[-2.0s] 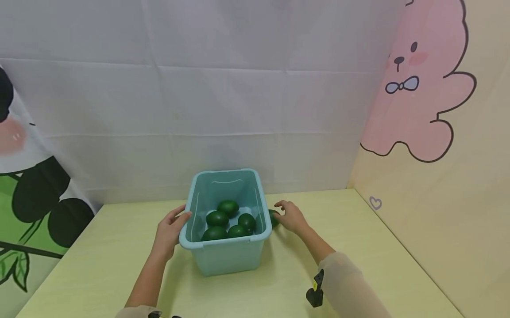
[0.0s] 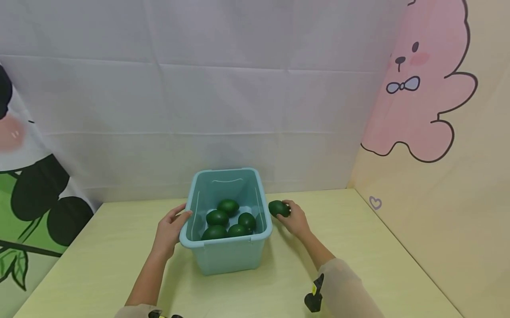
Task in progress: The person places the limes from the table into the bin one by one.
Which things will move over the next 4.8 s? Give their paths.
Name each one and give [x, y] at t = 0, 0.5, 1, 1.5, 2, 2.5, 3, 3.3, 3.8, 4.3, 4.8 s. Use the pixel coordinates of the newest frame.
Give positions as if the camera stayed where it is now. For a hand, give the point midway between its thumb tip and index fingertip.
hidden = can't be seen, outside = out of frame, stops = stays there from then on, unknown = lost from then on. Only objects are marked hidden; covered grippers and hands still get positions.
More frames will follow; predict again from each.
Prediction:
dark green lime: [279, 208] [283, 200] [284, 191] [281, 183] [274, 175] [261, 172] [251, 173] [244, 176] [234, 180] [225, 216] [225, 216]
right hand: [273, 208] [277, 199] [277, 190] [275, 182] [268, 175] [255, 172] [246, 173] [239, 175] [230, 178] [228, 182] [241, 177]

